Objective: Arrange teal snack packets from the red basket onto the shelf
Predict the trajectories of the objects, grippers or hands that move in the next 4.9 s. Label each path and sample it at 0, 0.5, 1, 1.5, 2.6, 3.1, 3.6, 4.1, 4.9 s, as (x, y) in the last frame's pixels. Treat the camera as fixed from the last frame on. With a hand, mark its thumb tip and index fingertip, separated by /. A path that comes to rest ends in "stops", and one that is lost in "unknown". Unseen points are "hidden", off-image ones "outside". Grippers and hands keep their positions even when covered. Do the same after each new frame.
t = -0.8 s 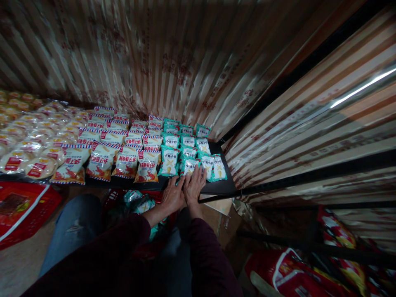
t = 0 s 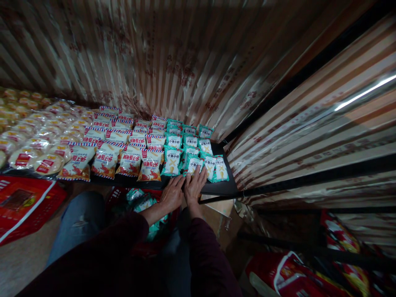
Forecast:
left hand: (178, 190)/(185, 178) (172, 186)/(178, 173) (173, 184)/(178, 172) (175, 179)/(179, 170) stops
right hand: (189, 175)/(198, 166) (189, 175)/(198, 166) (188, 174)/(198, 166) (187, 173)/(197, 165) (190, 172)/(197, 163) (188, 172)/(198, 163) (186, 172)/(193, 163) (188, 171)/(193, 162) (182, 169)/(182, 161)

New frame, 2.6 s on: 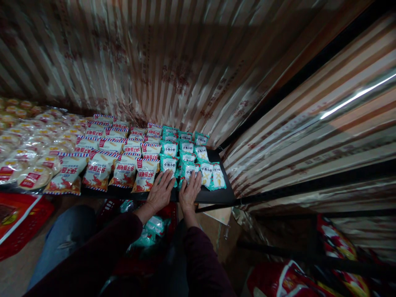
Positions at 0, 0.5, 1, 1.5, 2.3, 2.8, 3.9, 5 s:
right hand: (186, 181)/(193, 172) (185, 181)/(194, 172) (182, 181)/(189, 171) (184, 180)/(189, 171) (179, 178)/(178, 170) (179, 178)/(181, 169) (178, 178)/(180, 168) (174, 179)/(174, 168)

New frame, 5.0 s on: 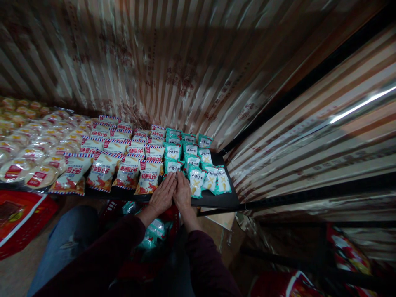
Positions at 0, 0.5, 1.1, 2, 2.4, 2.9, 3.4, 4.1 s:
left hand: (171, 191)/(177, 180) (172, 192)/(177, 180) (171, 191)/(178, 180) (171, 190)/(176, 179) (173, 191)/(177, 180) (161, 199)/(168, 187) (149, 196)/(153, 183) (155, 192)/(155, 177)
right hand: (177, 182)/(177, 171) (176, 182)/(177, 170) (177, 181)/(179, 168) (177, 185)/(178, 173) (177, 186)/(178, 173) (177, 189)/(178, 174) (176, 190)/(175, 173) (173, 189)/(176, 172)

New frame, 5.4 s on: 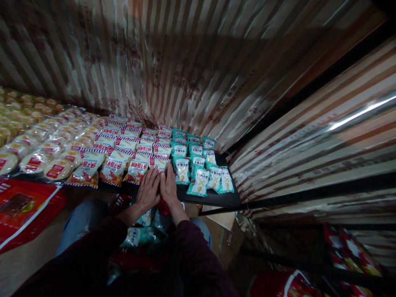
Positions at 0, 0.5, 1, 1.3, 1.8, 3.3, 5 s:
right hand: (163, 174)/(168, 163) (164, 174)/(167, 163) (165, 183)/(169, 171) (163, 187)/(165, 177) (160, 189)/(164, 177) (161, 182)/(166, 171) unknown

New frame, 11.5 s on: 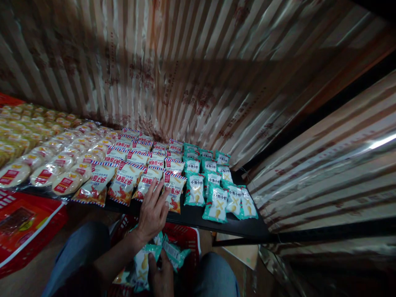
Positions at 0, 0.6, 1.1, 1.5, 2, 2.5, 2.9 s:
left hand: (163, 202)/(170, 191) (166, 208)/(174, 198) (157, 198)/(161, 186) (156, 195)/(161, 182) (157, 193)/(161, 182) stops
right hand: (155, 252)/(153, 247) (173, 209)/(176, 195) (165, 194)/(170, 182) (165, 194)/(171, 181) (166, 193)/(171, 181) (167, 191)/(170, 180) (167, 190)/(171, 180)

